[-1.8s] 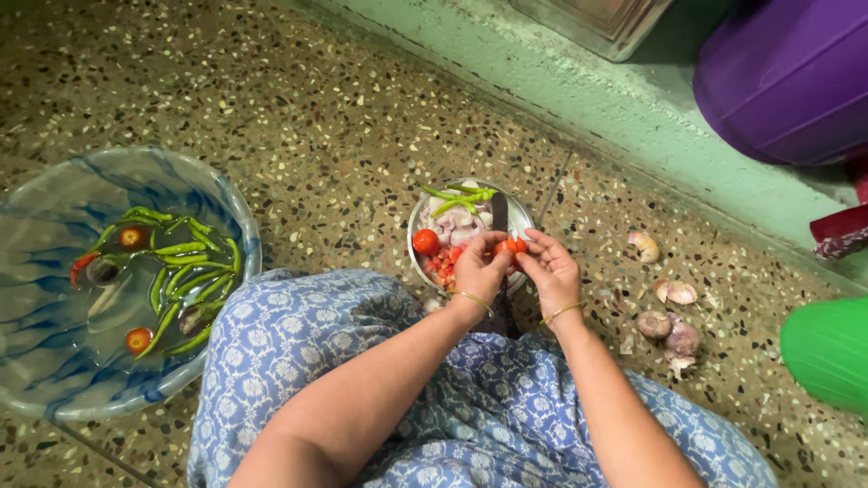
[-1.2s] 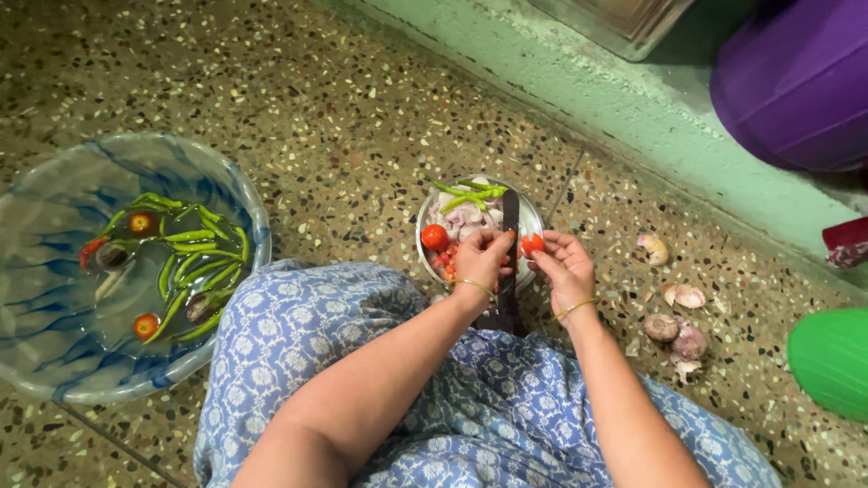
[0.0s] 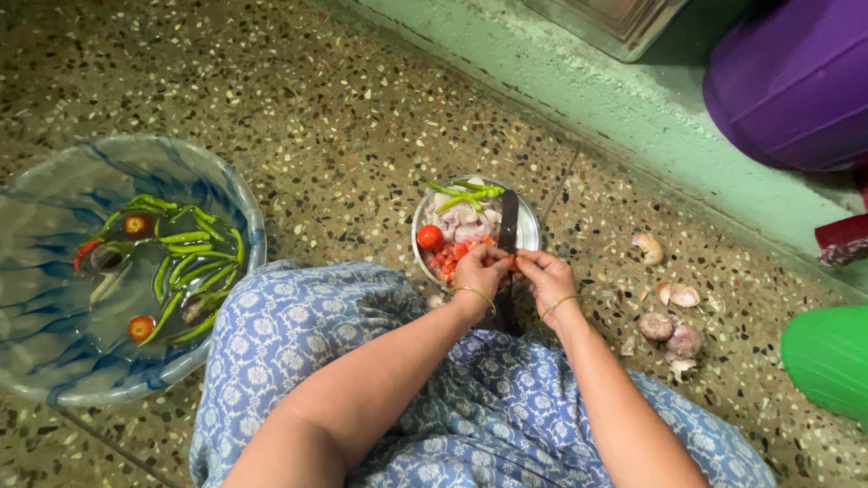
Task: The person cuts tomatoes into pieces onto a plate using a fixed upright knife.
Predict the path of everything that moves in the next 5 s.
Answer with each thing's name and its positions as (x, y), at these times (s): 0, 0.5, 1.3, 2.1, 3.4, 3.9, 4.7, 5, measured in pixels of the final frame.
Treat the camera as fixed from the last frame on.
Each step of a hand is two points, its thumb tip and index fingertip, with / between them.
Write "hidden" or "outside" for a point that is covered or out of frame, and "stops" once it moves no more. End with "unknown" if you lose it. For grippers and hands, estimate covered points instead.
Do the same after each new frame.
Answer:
small red tomato piece: (514, 262) (517, 250) (513, 262) hidden (521, 239) (525, 239) (517, 255) (501, 266)
left hand: (508, 261)/(506, 260) (509, 246)/(512, 239) (508, 261)/(504, 258) (476, 221)/(492, 221) (518, 244)/(517, 227) (514, 245)/(512, 228) (512, 259)/(511, 246) (501, 267)/(497, 261)
right hand: (523, 262)/(518, 255) (527, 251)/(524, 238) (519, 265)/(515, 258) (524, 254)/(526, 240) (531, 246)/(532, 229) (536, 243)/(535, 229) (527, 253)/(524, 246) (514, 272)/(508, 265)

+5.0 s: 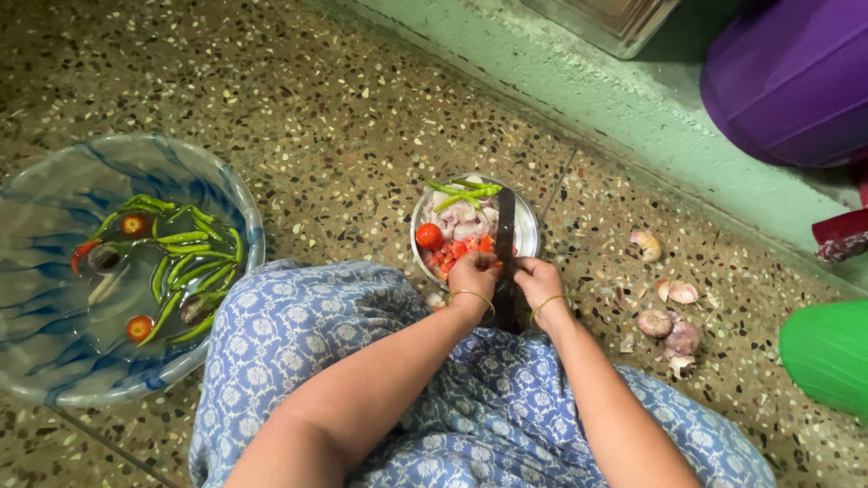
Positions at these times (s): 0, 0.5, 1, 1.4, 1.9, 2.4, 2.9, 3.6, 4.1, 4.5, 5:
small red tomato piece: (499, 266) (516, 241) (515, 249) (514, 259) hidden hidden hidden hidden hidden hidden hidden
round red tomato: (429, 236) (429, 236) (429, 236) (429, 236) (429, 236) (434, 229) (439, 222) (517, 241) (523, 240) (533, 240) (520, 242)
left hand: (499, 266)/(495, 260) (510, 244)/(508, 230) (513, 249)/(511, 240) (511, 259)/(508, 250) (487, 254)/(493, 246) (444, 236)/(444, 217) (444, 227)/(431, 214) (499, 219)/(511, 212) (507, 232)/(516, 231) (511, 242)/(508, 225) (513, 243)/(512, 234)
right hand: (512, 271)/(507, 265) (527, 243)/(525, 233) (525, 246)/(521, 238) (522, 257)/(519, 250) (520, 267)/(512, 255) (519, 255)/(519, 247) (534, 253)/(533, 242) (517, 264)/(525, 225) (518, 258)/(529, 223) (526, 253)/(539, 226) (529, 246)/(528, 227)

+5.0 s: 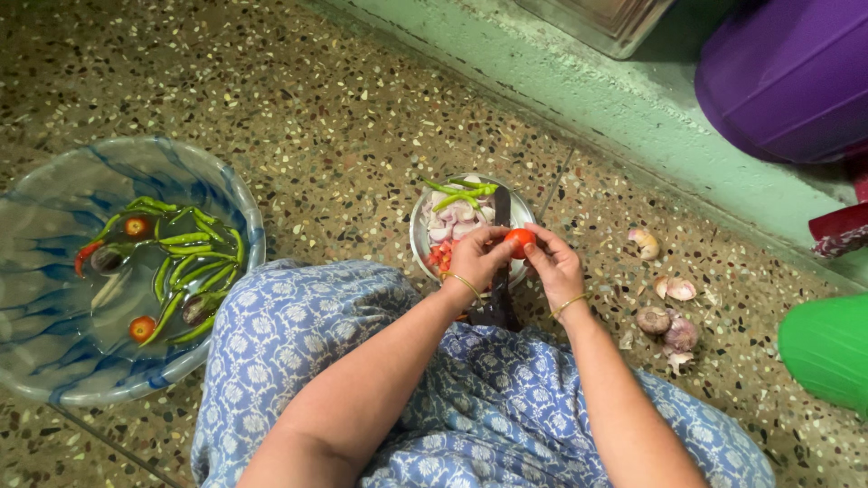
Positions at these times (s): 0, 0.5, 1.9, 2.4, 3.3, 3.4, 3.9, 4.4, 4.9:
round red tomato: (519, 243) (517, 240) (494, 267) (497, 259) (531, 255) (539, 255) (529, 259) (526, 249) (523, 241)
left hand: (512, 243)/(512, 235) (511, 247)/(510, 225) (498, 270)/(488, 262) (500, 265)/(493, 245) (464, 276)/(454, 227) (340, 252)/(319, 215) (184, 429)/(186, 437) (411, 219)/(400, 190) (504, 255)/(498, 239)
right hand: (529, 247)/(528, 227) (531, 244)/(527, 226) (519, 274)/(509, 265) (524, 255)/(515, 247) (537, 257)/(536, 238) (543, 255)/(545, 237) (530, 261)/(532, 245) (534, 258)/(532, 232) (535, 242)/(527, 224)

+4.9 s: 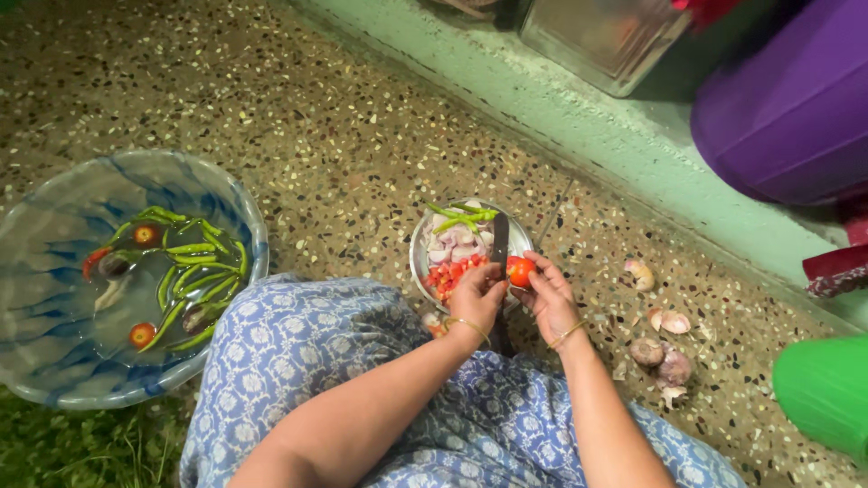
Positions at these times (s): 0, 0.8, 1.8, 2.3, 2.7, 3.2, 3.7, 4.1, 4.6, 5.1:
round red tomato: (522, 272) (513, 273) (509, 287) (519, 280) (512, 267) (513, 265) (499, 299) (508, 275) (506, 269) (496, 310)
left hand: (503, 285)/(498, 269) (512, 281)/(505, 273) (512, 293)/(503, 286) (469, 326)/(469, 317) (505, 281)/(503, 258) (510, 277)/(506, 258) (501, 300)/(490, 292) (508, 291)/(501, 275) (509, 282)/(503, 258) (497, 303)/(487, 303)
right hand: (534, 274)/(527, 256) (524, 277)/(515, 259) (518, 281)/(512, 267) (528, 280)/(526, 264) (522, 278)/(521, 256) (522, 272)/(518, 251) (513, 294)/(506, 294) (517, 281)/(513, 266) (521, 272)/(514, 255) (508, 299)/(503, 306)

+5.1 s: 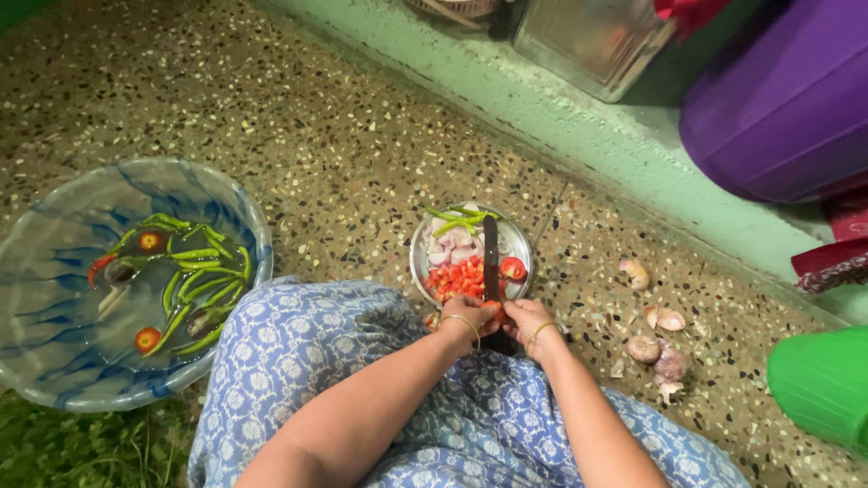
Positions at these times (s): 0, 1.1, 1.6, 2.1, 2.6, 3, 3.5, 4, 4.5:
round red tomato: (495, 312) (493, 305) (512, 272) (507, 268) (513, 267) (510, 269) (509, 268) (504, 280) (487, 293)
left hand: (496, 305)/(485, 305) (497, 304)/(487, 297) (504, 276)/(508, 259) (509, 278)/(501, 252) (505, 276)/(504, 252) (505, 279)/(503, 258) (503, 277)/(501, 257) (500, 285)/(497, 268) (487, 300)/(486, 290)
right hand: (506, 301)/(502, 309) (508, 296)/(502, 291) (519, 281)/(520, 265) (520, 279)/(518, 257) (522, 278)/(521, 255) (519, 276)/(517, 258) (520, 271)/(515, 259) (515, 280)/(511, 269) (502, 299)/(497, 288)

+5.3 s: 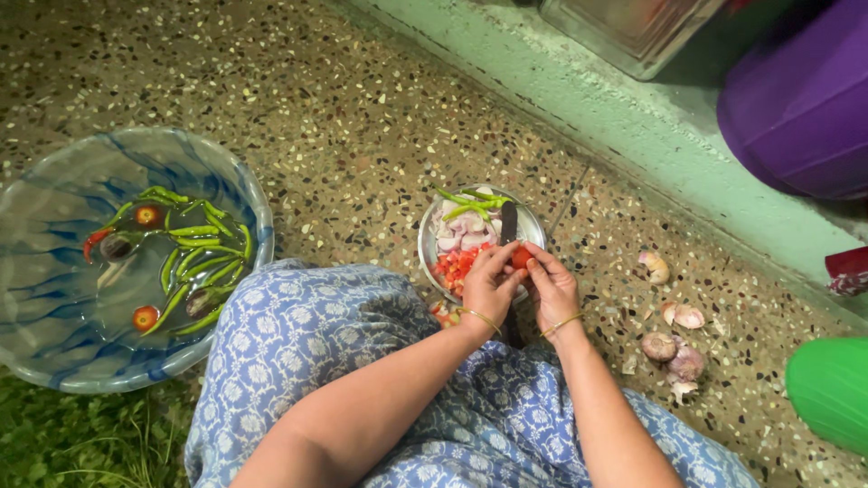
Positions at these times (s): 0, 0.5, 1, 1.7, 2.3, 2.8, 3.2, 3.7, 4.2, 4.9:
round red tomato: (521, 258) (521, 259) (505, 283) (523, 262) (519, 256) (514, 272) (500, 288) hidden hidden hidden
left hand: (523, 275)/(518, 243) (519, 270)/(518, 249) (506, 286)/(501, 274) (484, 259)/(476, 241) (520, 269)/(518, 245) (514, 280)/(512, 264) (503, 290)/(500, 282) (472, 268)/(477, 253) (484, 261)/(492, 248) (517, 268)/(513, 251)
right hand: (531, 263)/(529, 246) (533, 265)/(528, 251) (519, 283)/(514, 273) (532, 270)/(527, 257) (531, 264)/(528, 252) (526, 274)/(523, 266) (511, 299)/(506, 291) (536, 270)/(532, 259) stops

